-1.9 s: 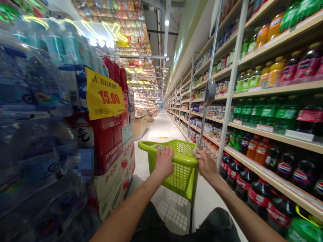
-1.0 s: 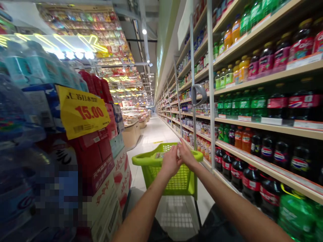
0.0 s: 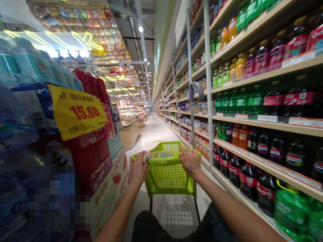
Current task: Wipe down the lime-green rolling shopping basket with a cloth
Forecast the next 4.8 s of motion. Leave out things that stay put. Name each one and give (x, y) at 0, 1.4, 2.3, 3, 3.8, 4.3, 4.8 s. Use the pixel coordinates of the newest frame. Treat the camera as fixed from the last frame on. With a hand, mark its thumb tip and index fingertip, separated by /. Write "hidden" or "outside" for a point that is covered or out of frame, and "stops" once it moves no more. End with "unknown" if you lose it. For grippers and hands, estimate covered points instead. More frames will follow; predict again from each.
lime-green rolling shopping basket: (170, 170) (173, 171) (174, 169) (175, 169) stops
small white cloth: (146, 157) (152, 159) (153, 157) (147, 155) (179, 154) (174, 154) (164, 155)
left hand: (148, 160)/(150, 153) (152, 162)/(153, 155) (151, 158)/(152, 154) (148, 157)/(149, 152) (175, 156)/(178, 151) (170, 158)/(172, 152) (159, 158)/(161, 152)
right hand: (180, 154)/(180, 146) (187, 156)/(185, 148) (189, 157)/(186, 149) stops

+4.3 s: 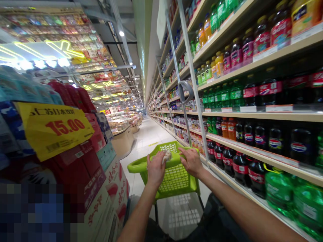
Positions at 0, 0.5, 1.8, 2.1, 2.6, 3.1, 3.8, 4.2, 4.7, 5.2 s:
small white cloth: (166, 157) (156, 159) hidden (170, 156) (157, 161) (168, 158) (176, 158) (190, 145) (187, 147) (183, 146)
left hand: (162, 161)/(164, 154) (151, 163)/(152, 156) unknown
right hand: (181, 157)/(177, 149) (182, 157)/(178, 149) (180, 158)/(177, 150) (182, 157)/(179, 148) (159, 164)/(158, 156) (174, 157)/(167, 150) (174, 161)/(174, 151) (193, 144)/(190, 146) (189, 151)/(183, 148) (182, 151)/(177, 148)

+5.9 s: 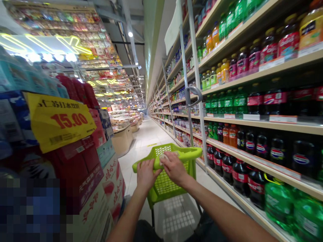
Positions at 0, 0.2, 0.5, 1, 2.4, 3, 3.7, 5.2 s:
small white cloth: (163, 159) (180, 152) (161, 160) (164, 159) (176, 153) (161, 156) (170, 157) (151, 160)
left hand: (159, 167)/(154, 160) (156, 166)/(150, 162) (158, 165)/(152, 163) (158, 166)/(152, 163) (157, 166)/(153, 162) (156, 168)/(152, 161) (174, 158)/(170, 151) (152, 163)/(150, 156)
right hand: (167, 163)/(162, 159) (180, 155)/(175, 153) (165, 162)/(160, 159) (167, 159)/(165, 159) (177, 156)/(172, 149) (168, 160)/(162, 154) (175, 152)/(175, 140) (179, 158)/(175, 152)

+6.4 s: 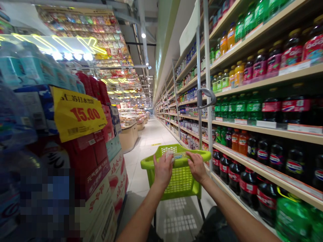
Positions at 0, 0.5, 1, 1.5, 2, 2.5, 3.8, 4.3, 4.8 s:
small white cloth: (170, 156) (168, 157) (169, 157) (167, 157) (167, 156) (160, 156) (186, 152) (192, 151) (183, 153)
left hand: (168, 162)/(170, 156) (167, 162)/(168, 157) (168, 163)/(170, 157) (164, 162)/(166, 156) (165, 162)/(167, 156) (159, 161)/(160, 155) (159, 166)/(156, 159) stops
right hand: (189, 159)/(185, 153) (190, 159)/(186, 153) (190, 159)/(187, 152) (190, 159)/(186, 152) (190, 159)/(187, 152) (190, 159)/(186, 152) (188, 156)/(184, 152) (196, 155)/(190, 149) (189, 158)/(183, 151)

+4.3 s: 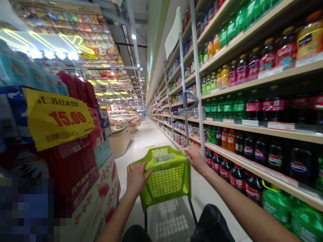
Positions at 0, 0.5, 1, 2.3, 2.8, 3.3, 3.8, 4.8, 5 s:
lime-green rolling shopping basket: (164, 175) (164, 175) (164, 175) (163, 174) (163, 174) (164, 174) (162, 173) (159, 176) (155, 176)
small white cloth: (185, 152) (175, 154) (178, 154) (165, 157) (160, 159) (165, 158) (165, 161) (177, 151) (170, 158)
left hand: (150, 169)/(147, 163) (150, 169)/(147, 163) (151, 169)/(147, 163) (154, 168)/(150, 163) (157, 169)/(154, 162) (156, 169)/(154, 162) (154, 168)/(150, 164) (166, 174)/(160, 164) (173, 172)/(167, 163)
right hand: (189, 155)/(183, 150) (182, 159)/(175, 152) (184, 159)/(177, 152) (173, 161)/(167, 155) (167, 163)/(160, 158) (171, 162)/(164, 159) (170, 167)/(163, 164) (181, 152)/(175, 150) (177, 160)/(170, 158)

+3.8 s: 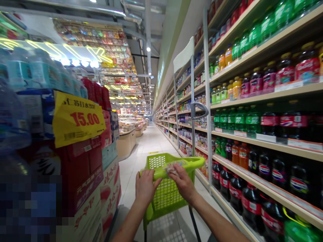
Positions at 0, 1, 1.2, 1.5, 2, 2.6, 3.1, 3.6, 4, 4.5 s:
lime-green rolling shopping basket: (168, 183) (164, 185) (160, 185) (159, 184) (158, 188) (160, 188) stops
small white cloth: (172, 169) (184, 160) (177, 167) (190, 164) (191, 163) (183, 170) (181, 171) (184, 184) (192, 176) (189, 186)
left hand: (159, 176)/(155, 171) (172, 184)/(166, 172) (179, 183)/(173, 172) (176, 181)/(173, 172) (173, 190)/(169, 174) (172, 196)/(169, 176) (173, 192)/(170, 176) (187, 188)/(191, 190) (163, 193)/(163, 178) (166, 198)/(166, 180)
right hand: (176, 177)/(169, 173) (189, 162)/(182, 159) (184, 170)/(176, 167) (195, 168)/(187, 165) (196, 171)/(189, 165) (186, 173)/(182, 171) (190, 175)/(182, 170) (189, 195)/(184, 181) (198, 185)/(190, 179) (195, 194)/(187, 191)

